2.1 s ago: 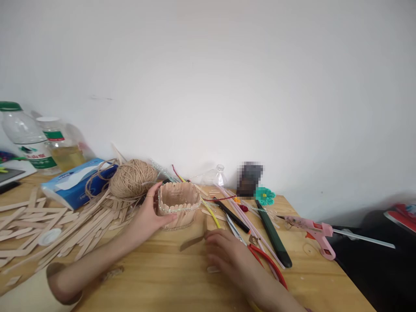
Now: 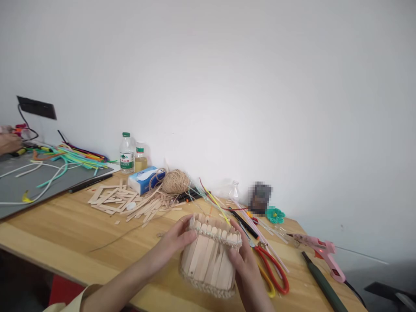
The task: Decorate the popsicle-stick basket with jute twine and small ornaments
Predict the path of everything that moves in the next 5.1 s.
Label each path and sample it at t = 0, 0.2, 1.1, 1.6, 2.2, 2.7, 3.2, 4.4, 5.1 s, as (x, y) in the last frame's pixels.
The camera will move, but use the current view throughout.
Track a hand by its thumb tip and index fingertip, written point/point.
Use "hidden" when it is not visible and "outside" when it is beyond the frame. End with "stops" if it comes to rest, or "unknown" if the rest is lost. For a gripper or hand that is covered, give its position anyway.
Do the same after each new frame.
popsicle-stick basket: (211, 255) (209, 258) (214, 255) (199, 268) (210, 257) (207, 262) (217, 265) (206, 236) (194, 227)
left hand: (196, 229)/(201, 216) (203, 231)/(206, 220) (180, 250)/(214, 240) (175, 234)/(200, 226) (203, 281)/(196, 224) outside/(189, 222) outside/(203, 240) (195, 238)/(195, 221) (188, 232)/(179, 212)
right hand: (231, 246)/(230, 219) (227, 249)/(231, 222) (213, 296)/(249, 240) outside/(235, 277) (217, 293)/(211, 257) (231, 276)/(220, 259) (239, 271)/(228, 246) (236, 258)/(231, 256) (243, 253)/(240, 257)

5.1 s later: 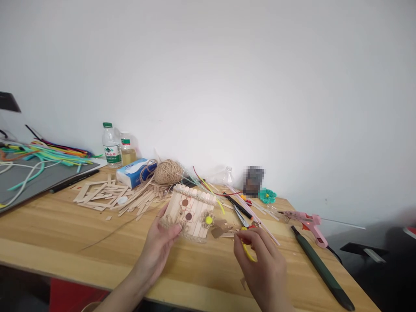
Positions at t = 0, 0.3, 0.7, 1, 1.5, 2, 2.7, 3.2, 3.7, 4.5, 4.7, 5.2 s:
popsicle-stick basket: (189, 214) (187, 212) (190, 207) (189, 208) (176, 190) (181, 193) (201, 209) (217, 241) (220, 238) (211, 209) (211, 208) (207, 213)
long brown cardboard strip: hidden hidden hidden hidden (206, 221) (206, 221) hidden hidden (215, 200) hidden hidden hidden
left hand: (182, 220)/(173, 202) (178, 218)/(169, 201) (188, 223)/(180, 202) (189, 229)/(184, 205) (175, 206)/(174, 192) (185, 207)/(176, 190) (186, 219)/(191, 209) unknown
right hand: (239, 234)/(236, 238) (249, 229)/(245, 230) (197, 243)/(207, 207) (203, 233)/(199, 225) (263, 201)/(256, 189) (236, 209)/(229, 221) (237, 210)/(209, 198) (239, 261)/(217, 221) (227, 259)/(220, 218) (211, 224)/(220, 197) (213, 225)/(222, 196) (237, 213)/(239, 197)

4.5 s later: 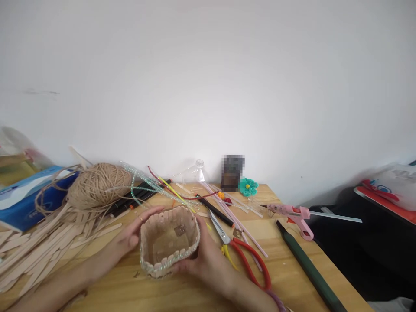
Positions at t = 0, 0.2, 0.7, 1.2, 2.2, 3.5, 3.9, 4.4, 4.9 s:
popsicle-stick basket: (169, 241) (170, 239) (169, 241) (170, 240) (170, 240) (152, 257) (127, 303) outside (156, 288)
left hand: (138, 238)/(161, 209) (144, 277)/(152, 203) (155, 268)/(149, 207) (154, 269)/(152, 208) (157, 272)/(155, 210) (141, 242)/(142, 213) (116, 275)/(129, 226) (110, 311)/(141, 223) outside
right hand: (168, 274)/(185, 212) (173, 269)/(189, 210) (211, 234)/(213, 206) (218, 199)/(228, 180) (222, 204)/(233, 187) (216, 269)/(221, 288) (202, 280)/(199, 256) outside/(158, 267) outside/(174, 251)

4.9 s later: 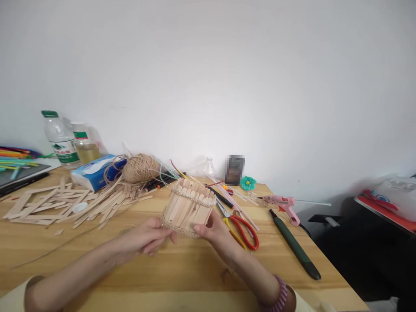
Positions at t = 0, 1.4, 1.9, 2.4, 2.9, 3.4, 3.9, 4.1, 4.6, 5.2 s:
popsicle-stick basket: (188, 208) (193, 195) (193, 190) (191, 195) (187, 197) stops
left hand: (176, 227)/(171, 241) (187, 191)/(184, 191) (190, 179)/(183, 189) (188, 185)/(183, 189) (178, 177)/(175, 181) (174, 176)/(175, 180) (158, 194)/(158, 197) (155, 191)/(156, 198) (156, 189)/(163, 188) (142, 182)/(145, 186)
right hand: (195, 226)/(194, 203) (199, 229)/(196, 196) (192, 221)/(196, 190) (199, 224)/(199, 193) (207, 224)/(200, 198) (209, 221)/(202, 199) (206, 220)/(201, 201) (207, 218)/(202, 201) (214, 212)/(208, 200) (231, 214)/(230, 217)

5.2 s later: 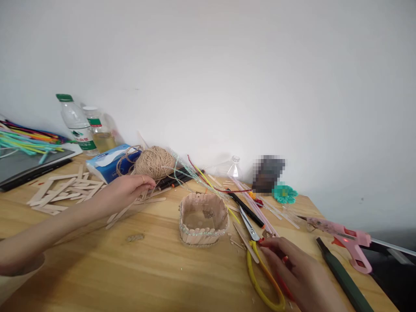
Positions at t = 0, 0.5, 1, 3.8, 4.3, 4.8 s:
wooden popsicle stick: (246, 242) (255, 249) (251, 310) outside outside outside
left hand: (151, 185)/(155, 187) (141, 204)/(148, 203) (238, 303)/outside outside/(232, 293) outside outside
right hand: (264, 247)/(261, 248) (262, 246)/(258, 251) (270, 307)/(258, 310) unknown

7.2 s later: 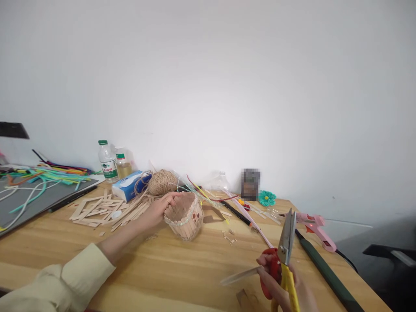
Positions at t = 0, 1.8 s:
popsicle-stick basket: (185, 216) (190, 206)
left hand: (171, 207)/(174, 210) (181, 208)/(186, 200)
right hand: (258, 260)/(264, 256) (251, 268)/(259, 262)

